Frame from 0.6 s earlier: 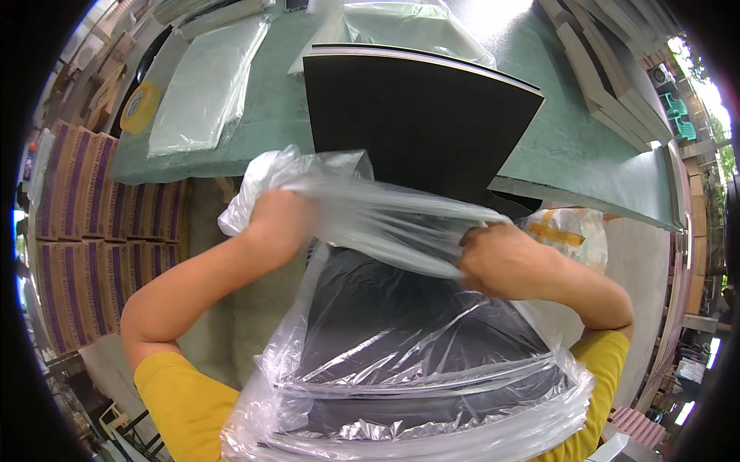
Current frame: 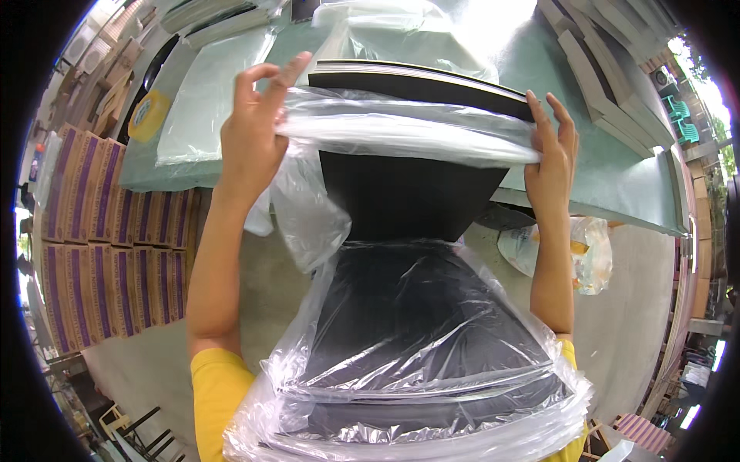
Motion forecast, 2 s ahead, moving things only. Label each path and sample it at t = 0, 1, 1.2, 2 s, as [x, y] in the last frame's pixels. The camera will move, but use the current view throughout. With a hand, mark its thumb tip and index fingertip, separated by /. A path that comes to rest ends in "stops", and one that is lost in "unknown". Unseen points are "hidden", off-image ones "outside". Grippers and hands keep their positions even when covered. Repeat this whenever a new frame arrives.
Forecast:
clear plastic wrapping sheet: [387, 133] [335, 276] [329, 283] [358, 225]
black and white panel: [416, 167] [407, 323] stops
left hand: [272, 126]/[299, 70] [339, 242]/[333, 240] [317, 232]/[308, 225] [292, 108]/[302, 132]
right hand: [541, 152]/[532, 98] [469, 238]/[466, 232] [514, 208]/[508, 200] [415, 224]/[411, 212]

